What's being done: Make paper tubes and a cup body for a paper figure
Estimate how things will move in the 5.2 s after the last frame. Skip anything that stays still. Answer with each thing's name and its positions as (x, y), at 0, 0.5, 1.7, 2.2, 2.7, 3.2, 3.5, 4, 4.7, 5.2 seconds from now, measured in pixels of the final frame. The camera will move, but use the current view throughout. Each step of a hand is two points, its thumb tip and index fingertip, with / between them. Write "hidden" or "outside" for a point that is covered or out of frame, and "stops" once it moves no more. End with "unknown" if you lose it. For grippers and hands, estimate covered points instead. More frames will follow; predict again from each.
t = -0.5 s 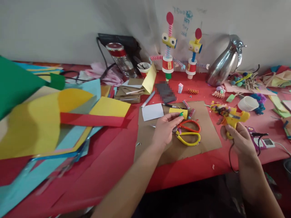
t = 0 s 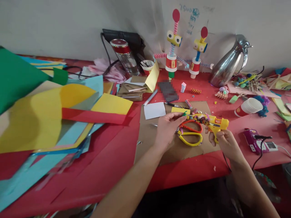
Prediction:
yellow hot glue gun: (212, 122) (209, 122) (212, 123) (208, 125) (219, 121) (212, 122) (209, 126) (226, 113) (216, 123) (213, 125)
right hand: (220, 131)/(214, 143) (214, 132)/(210, 140) (216, 136)/(212, 143) (206, 135)/(210, 141) (222, 131)/(216, 140) (214, 133)/(213, 142) (210, 138)/(210, 142) (223, 120)/(224, 122) (218, 132)/(210, 139) (211, 134)/(207, 136)

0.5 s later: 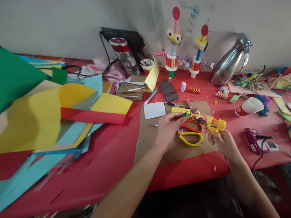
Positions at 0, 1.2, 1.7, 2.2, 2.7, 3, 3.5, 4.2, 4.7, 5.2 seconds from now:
yellow hot glue gun: (210, 122) (213, 123) (209, 125) (220, 121) (213, 122) (210, 126) (227, 113) (217, 123) (214, 125) (222, 116)
right hand: (215, 132)/(210, 140) (217, 136)/(212, 142) (207, 135)/(211, 141) (223, 131)/(216, 140) (215, 133)/(214, 142) (211, 138)/(210, 142) (224, 120)/(225, 122) (219, 132)/(211, 139) (212, 134)/(208, 136) (221, 120)/(222, 123)

